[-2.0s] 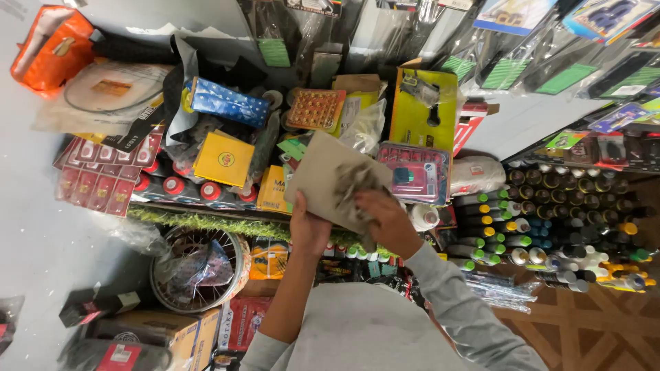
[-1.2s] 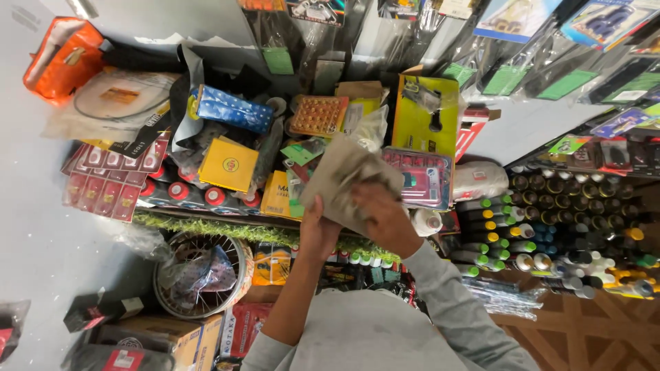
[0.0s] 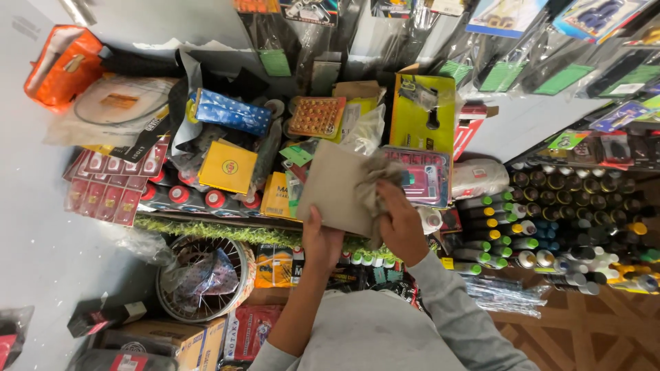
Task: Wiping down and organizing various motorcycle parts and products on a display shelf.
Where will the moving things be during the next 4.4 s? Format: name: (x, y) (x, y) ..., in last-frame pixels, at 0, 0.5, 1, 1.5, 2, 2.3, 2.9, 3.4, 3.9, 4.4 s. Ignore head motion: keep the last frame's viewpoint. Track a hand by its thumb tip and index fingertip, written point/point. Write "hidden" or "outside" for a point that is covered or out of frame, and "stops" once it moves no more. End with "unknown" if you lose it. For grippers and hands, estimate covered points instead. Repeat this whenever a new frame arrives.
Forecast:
large blister pack of red bolts with cardboard back: (348, 191) (351, 192) (349, 193) (368, 197) (322, 178) (324, 181) (350, 194) (349, 191) (353, 179) (366, 201)
crumpled beige cleaning rag: (377, 185) (385, 172) (385, 175) (356, 184) (380, 184) (411, 182) (422, 171) (383, 209) (362, 211) (414, 186)
left hand: (310, 208)/(315, 189) (327, 222)/(321, 199) (330, 220)/(325, 197) (330, 215)/(334, 191) (277, 201)/(291, 182) (280, 200)/(295, 185) (303, 202)/(313, 192) (341, 176)/(315, 171) (337, 189)/(360, 196) (369, 212)/(363, 213)
right hand: (386, 215)/(373, 189) (390, 201)/(381, 178) (386, 201)/(378, 177) (374, 213)/(353, 193) (400, 208)/(387, 191) (417, 197)/(419, 173) (422, 174)/(425, 165) (378, 230)/(379, 194) (349, 241)/(351, 217) (442, 186)/(426, 171)

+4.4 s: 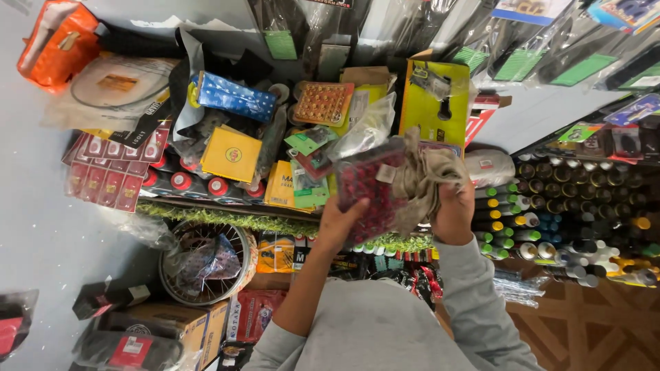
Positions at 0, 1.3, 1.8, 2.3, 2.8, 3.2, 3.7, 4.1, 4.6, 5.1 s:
large blister pack of red bolts with cardboard back: (373, 191) (372, 217) (373, 231) (373, 224) (367, 220) (375, 215) (366, 221) (372, 227) (365, 219) (358, 201)
crumpled beige cleaning rag: (426, 177) (387, 187) (377, 202) (385, 197) (388, 186) (350, 213) (390, 194) (358, 207) (354, 209) (415, 180)
left hand: (377, 202)/(370, 203) (371, 217)/(369, 230) (366, 224)/(366, 235) (366, 224)/(365, 235) (361, 217)/(355, 242) (363, 235)/(365, 223) (361, 221)/(356, 234) (369, 230)/(367, 238) (358, 224)/(352, 235) (348, 211)/(347, 216)
right hand: (456, 178)/(439, 161) (392, 199)/(394, 181) (380, 209)/(382, 195) (390, 201)/(392, 190) (392, 193)/(395, 180) (357, 220)/(351, 208) (392, 200)/(395, 187) (363, 215)/(364, 200) (365, 216)/(361, 200) (418, 182)/(421, 165)

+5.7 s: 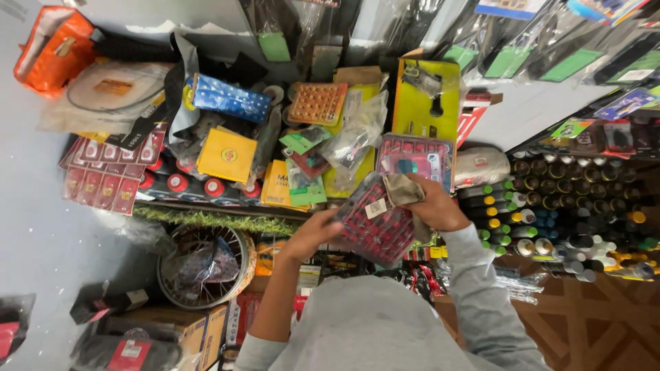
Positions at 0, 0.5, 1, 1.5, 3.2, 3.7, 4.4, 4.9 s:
large blister pack of red bolts with cardboard back: (375, 220) (374, 199) (374, 176) (387, 152) (392, 109) (370, 108) (400, 140) (425, 160)
crumpled beige cleaning rag: (405, 193) (423, 166) (431, 166) (427, 143) hidden hidden (531, 145) (443, 150)
left hand: (342, 225)/(353, 214) (359, 220)/(355, 214) (369, 200)/(365, 187) (376, 184)/(383, 162) (375, 138)/(374, 115) (365, 121)/(351, 107) (384, 136)/(367, 116) (422, 169)/(408, 136)
right hand: (397, 206)/(395, 180) (413, 182)/(430, 149) (416, 174)/(439, 154) (418, 138)/(422, 135) unknown

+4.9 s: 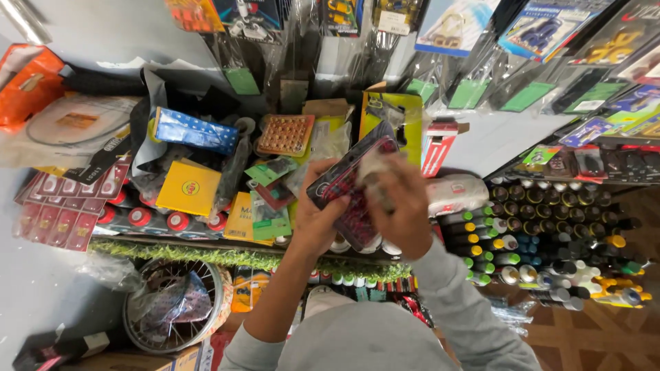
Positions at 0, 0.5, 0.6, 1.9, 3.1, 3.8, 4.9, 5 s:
large blister pack of red bolts with cardboard back: (356, 185) (362, 190) (361, 184) (367, 190) (362, 187) (330, 165) (365, 201) (371, 200)
crumpled beige cleaning rag: (375, 175) (391, 163) (366, 183) (396, 164) (421, 162) (407, 181) (388, 182) (402, 177)
left hand: (353, 194)/(339, 163) (356, 198)/(353, 167) (353, 196)/(354, 167) (359, 209)/(356, 203) (357, 210)/(351, 217) (316, 199)/(304, 185) (362, 231)/(364, 222) (361, 227)/(364, 224)
right hand: (368, 186)/(373, 170) (379, 173)/(380, 162) (358, 193)/(358, 181) (389, 168)/(391, 164) (420, 148)/(414, 145) (404, 168)/(403, 163) (385, 190)/(391, 186) (398, 182)/(404, 179)

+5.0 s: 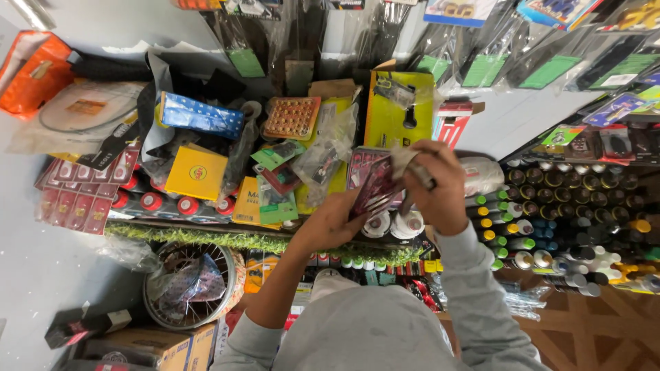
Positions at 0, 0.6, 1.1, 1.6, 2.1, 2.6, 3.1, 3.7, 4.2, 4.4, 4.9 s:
large blister pack of red bolts with cardboard back: (375, 189) (389, 182) (389, 159) (381, 159) (382, 163) (377, 160) (374, 164) (361, 163) (365, 165) (369, 161) (362, 159)
crumpled beige cleaning rag: (408, 165) (426, 157) (402, 163) (407, 153) (414, 156) (393, 168) (410, 160) (404, 165) (407, 164) (374, 180) (420, 162)
left hand: (365, 217)/(367, 213) (376, 212)/(370, 215) (373, 199)/(365, 202) (368, 196)/(363, 205) (369, 201)/(367, 203) (374, 192)/(369, 205) (373, 195)/(365, 211) (362, 187)/(362, 194) (360, 205)/(361, 210) (364, 203)/(364, 204) (360, 201)/(361, 196)
right hand: (404, 170)/(410, 167) (422, 162)/(426, 161) (395, 181)/(399, 167) (396, 166)/(403, 156) (403, 167)/(410, 157) (385, 185)/(388, 172) (401, 175)/(401, 166) (400, 178)/(400, 171) (400, 180)/(398, 171) (374, 198)/(368, 188) (414, 173)/(413, 167)

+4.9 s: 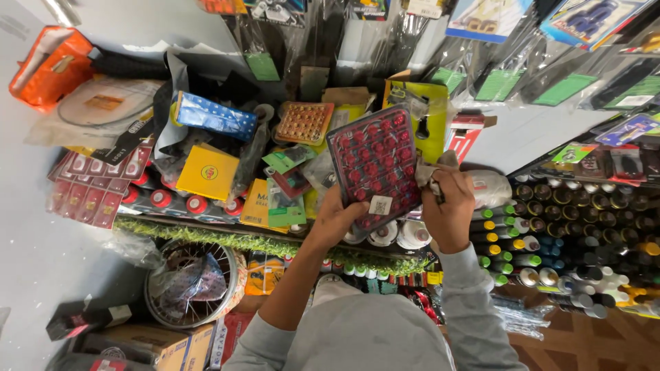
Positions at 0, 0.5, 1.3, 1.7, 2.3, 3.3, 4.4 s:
large blister pack of red bolts with cardboard back: (375, 167) (370, 165) (366, 170) (376, 193) (337, 223) (480, 197) (416, 206)
crumpled beige cleaning rag: (433, 173) (416, 177) (435, 163) (417, 158) (401, 267) (477, 256) (453, 246)
small red blister pack with teal part: (401, 184) (401, 184) (401, 184) (401, 184) (401, 184) (401, 184) (383, 159)
left hand: (371, 208)/(372, 204) (367, 205)/(369, 198) (359, 209)/(362, 211) (363, 225)/(370, 217) (319, 246)/(314, 229) (390, 222)/(389, 179) (383, 187)/(369, 154)
right hand: (426, 184)/(425, 178) (410, 197)/(409, 186) (430, 167)/(427, 156) (412, 163)/(414, 158) (392, 240)/(384, 244) (502, 220)/(498, 235) (437, 204)/(439, 216)

